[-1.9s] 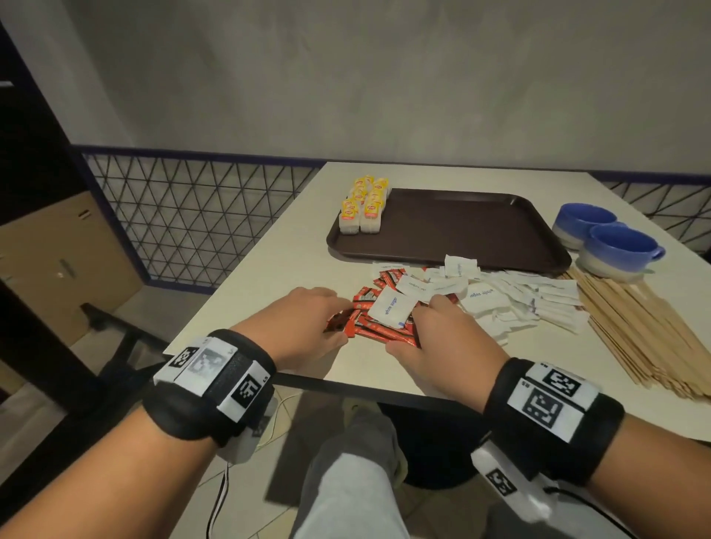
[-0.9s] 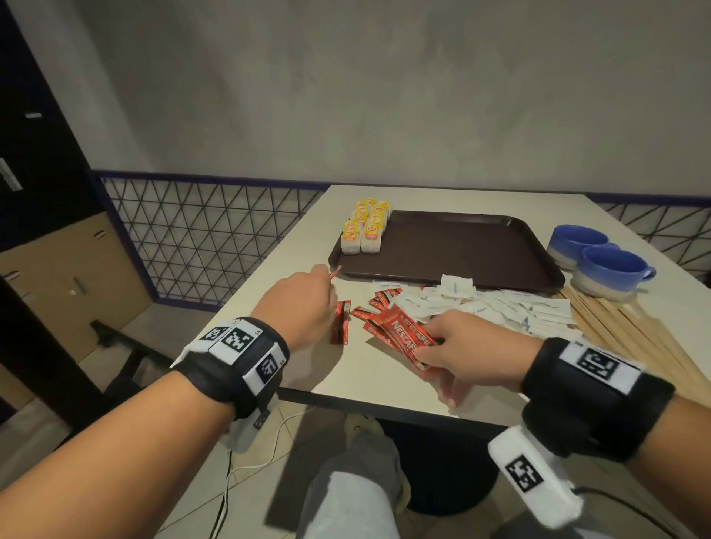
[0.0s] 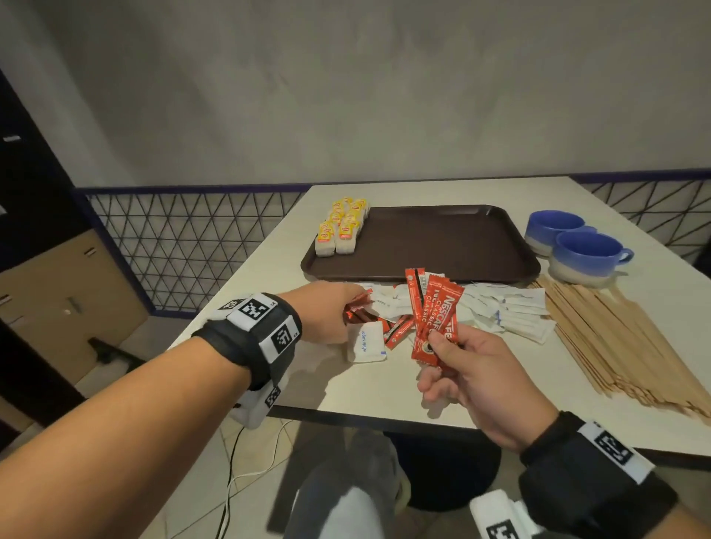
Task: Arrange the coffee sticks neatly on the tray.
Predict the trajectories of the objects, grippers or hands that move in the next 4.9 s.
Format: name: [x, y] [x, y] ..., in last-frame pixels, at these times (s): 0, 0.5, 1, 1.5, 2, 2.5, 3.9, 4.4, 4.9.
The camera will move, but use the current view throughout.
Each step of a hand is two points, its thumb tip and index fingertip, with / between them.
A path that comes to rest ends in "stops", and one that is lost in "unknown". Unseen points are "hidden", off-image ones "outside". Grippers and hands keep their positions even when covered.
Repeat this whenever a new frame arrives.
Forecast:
bunch of red coffee sticks: [434, 315] [432, 312] [435, 315] [433, 312] [432, 313] [433, 312] [293, 221] [314, 223] [327, 236]
red Nescafe coffee stick: hidden hidden hidden hidden hidden hidden [391, 197] [385, 211] [383, 212]
small bunch of red coffee sticks: [358, 309] [356, 307] [361, 311] [385, 316] [389, 311] [375, 252] hidden hidden hidden
left hand: [348, 331]/[360, 311] [344, 326]/[334, 314] [349, 325]/[339, 314] [373, 332]/[372, 322] [383, 324]/[373, 311] [390, 242]/[387, 255] [296, 202]/[292, 209] [317, 197]/[318, 205] [324, 225]/[340, 230]
right hand: [432, 331]/[414, 337] [432, 330]/[415, 335] [431, 331]/[414, 339] [433, 330]/[416, 338] [433, 330]/[416, 336] [433, 328]/[418, 333] [403, 200]/[403, 201] [395, 215]/[395, 209] [390, 214]/[390, 207]

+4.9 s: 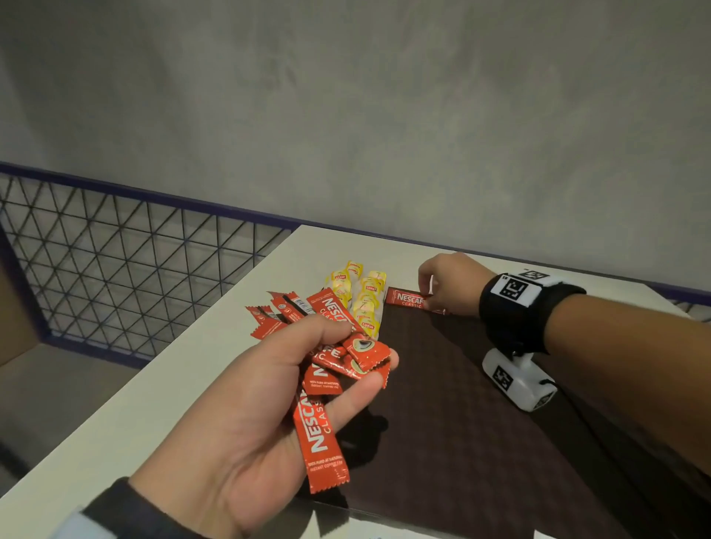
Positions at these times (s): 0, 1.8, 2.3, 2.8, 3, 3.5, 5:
bunch of red coffee sticks: [322, 356] [311, 361] [315, 359] [322, 358] [320, 338] [305, 338] [315, 347]
red Nescafe coffee stick: hidden hidden hidden [349, 339] [350, 332] [328, 309] [414, 310]
left hand: [320, 332]/[350, 347] [353, 323]/[344, 323] [363, 332]/[361, 332] [360, 334]/[373, 336] [348, 316]/[350, 318] [343, 305]/[345, 315] [364, 327]/[358, 323]
right hand: [423, 304]/[425, 294] [434, 316]/[429, 310] [428, 309]/[424, 304] [435, 302]/[429, 301] [438, 288]/[435, 286] [365, 349]/[370, 344] [430, 320]/[440, 304]

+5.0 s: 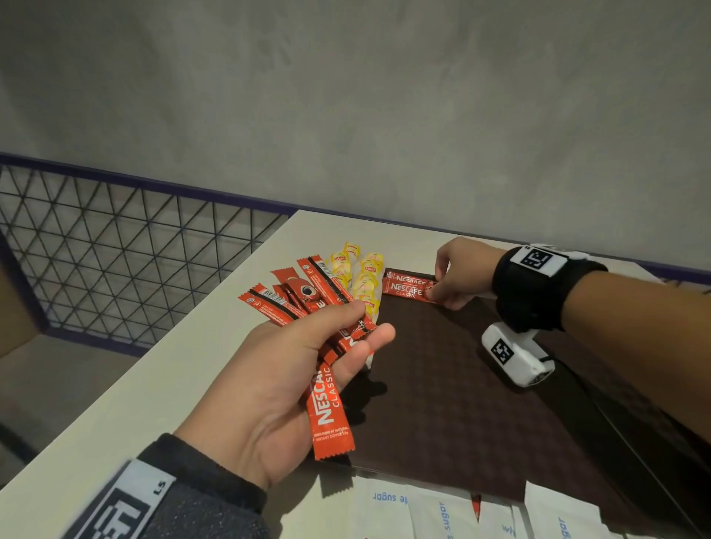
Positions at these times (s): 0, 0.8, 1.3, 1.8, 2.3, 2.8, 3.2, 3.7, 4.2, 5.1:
bunch of red coffee sticks: [319, 322] [331, 321] [306, 317] [308, 322] [320, 334] [324, 337] [329, 333] [340, 327] [328, 326] [317, 335]
red Nescafe coffee stick: [337, 295] [391, 284] [384, 295] [405, 293] [417, 300] [414, 299] [413, 297] hidden hidden [413, 297]
red Nescafe coffee stick: hidden hidden hidden hidden hidden hidden [340, 316] [374, 315] [399, 324] [435, 290]
left hand: [365, 302]/[360, 299] [389, 300]/[391, 306] [354, 277]/[355, 294] [354, 268]/[359, 292] [336, 300]/[356, 295] [336, 294]/[361, 293] [342, 295]/[370, 302] [376, 300]/[386, 312] [357, 276]/[383, 318] [330, 258]/[353, 309]
right hand: [427, 299]/[438, 284] [375, 283]/[381, 296] [367, 307]/[367, 310] [427, 293]/[418, 294] [427, 300]/[427, 295] [423, 301]/[423, 297] [420, 297]/[424, 292] [376, 244]/[387, 281] [423, 318]/[430, 308] [462, 291]/[459, 291]

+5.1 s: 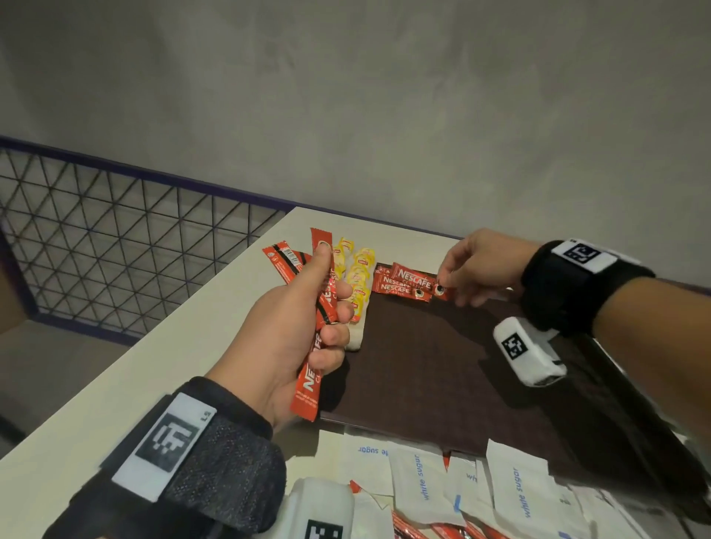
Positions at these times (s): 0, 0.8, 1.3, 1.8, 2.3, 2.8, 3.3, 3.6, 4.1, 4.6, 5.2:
bunch of red coffee sticks: [315, 311] [323, 307] [316, 306] [307, 311] [297, 329] [304, 310] [324, 314] [331, 316] [313, 312] [313, 325] [334, 316]
red Nescafe coffee stick: [421, 281] [401, 295] stops
red Nescafe coffee stick: hidden [333, 274] [375, 270] [425, 294] [400, 302] stops
red Nescafe coffee stick: hidden hidden hidden hidden hidden [300, 261] [376, 275] [405, 269] [392, 278] [423, 302] [402, 307]
left hand: [329, 245]/[348, 290] [351, 262]/[361, 295] [362, 265]/[361, 286] [322, 235]/[339, 273] [228, 203]/[287, 265] [303, 260]/[309, 283] [381, 287]/[380, 298] [398, 287]/[398, 298] [379, 263]/[370, 277] [319, 261]/[344, 273] [337, 301]/[347, 270]
right hand: [445, 284]/[443, 285] [415, 269]/[418, 271] [395, 255]/[399, 257] [453, 296]/[453, 296] [423, 306]/[425, 303] [423, 305]/[427, 300] [396, 240]/[402, 250] [404, 259]/[405, 255] [413, 292]/[400, 293] [441, 297]/[441, 297] [412, 305]/[416, 304]

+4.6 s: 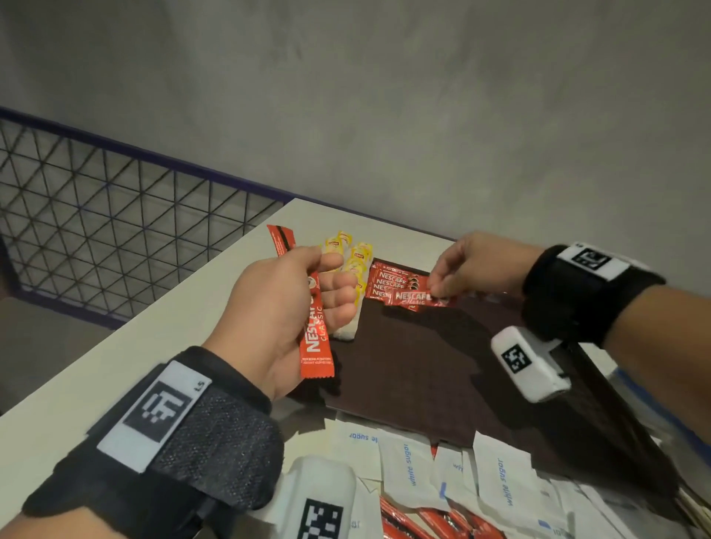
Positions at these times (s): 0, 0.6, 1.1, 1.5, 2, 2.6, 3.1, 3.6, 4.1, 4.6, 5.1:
bunch of red coffee sticks: [310, 311] [332, 304] hidden hidden hidden hidden hidden hidden hidden hidden hidden
red Nescafe coffee stick: [418, 298] [396, 303] [396, 305] [397, 308] [397, 308] [397, 308] [397, 308] hidden hidden hidden hidden
red Nescafe coffee stick: hidden hidden [359, 291] [365, 274] [379, 280] [373, 270] [415, 302] [397, 309] stops
red Nescafe coffee stick: hidden hidden [295, 267] [310, 276] [312, 278] [317, 261] [303, 261] [305, 271] [341, 274] [380, 287] [401, 281]
left hand: [320, 248]/[344, 262] [336, 290]/[347, 260] [339, 279]/[345, 260] [354, 252]/[370, 260] [350, 268]/[360, 267] [369, 265]/[369, 274] [313, 227]/[357, 261] [312, 255]/[360, 266] [350, 294]/[404, 291] [380, 271]/[383, 289] [387, 269]/[382, 267]
right hand: [436, 293]/[436, 293] [406, 300]/[410, 300] [379, 281]/[383, 288] [394, 287]/[388, 277] [410, 286]/[411, 286] [390, 266]/[381, 256] [436, 302]/[427, 302] [414, 307]/[412, 307] [403, 254]/[401, 259] [427, 280]/[430, 259] [430, 302]/[424, 290]

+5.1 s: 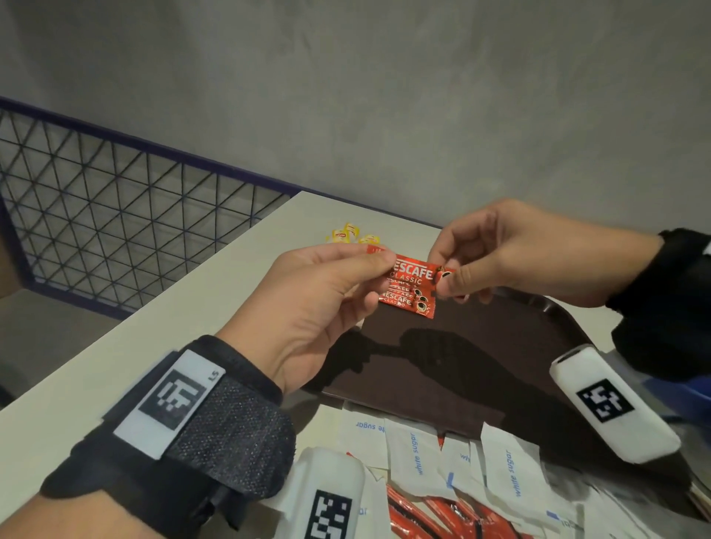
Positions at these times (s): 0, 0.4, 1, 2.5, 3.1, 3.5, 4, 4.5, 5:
red Nescafe coffee stick: [409, 270] [424, 299] [397, 306] [419, 334] stops
loose bunch of red coffee sticks: [450, 517] [450, 517] [450, 517] outside outside outside outside outside outside
left hand: [394, 258]/[390, 257] [361, 246]/[354, 249] [366, 256]/[361, 259] outside/[463, 523] outside outside/[432, 535] outside outside/[396, 528] outside/[359, 531]
right hand: [438, 292]/[431, 280] [449, 314]/[451, 305] [417, 324]/[438, 305] outside outside/[465, 524] outside/[459, 526] outside outside/[454, 525] outside

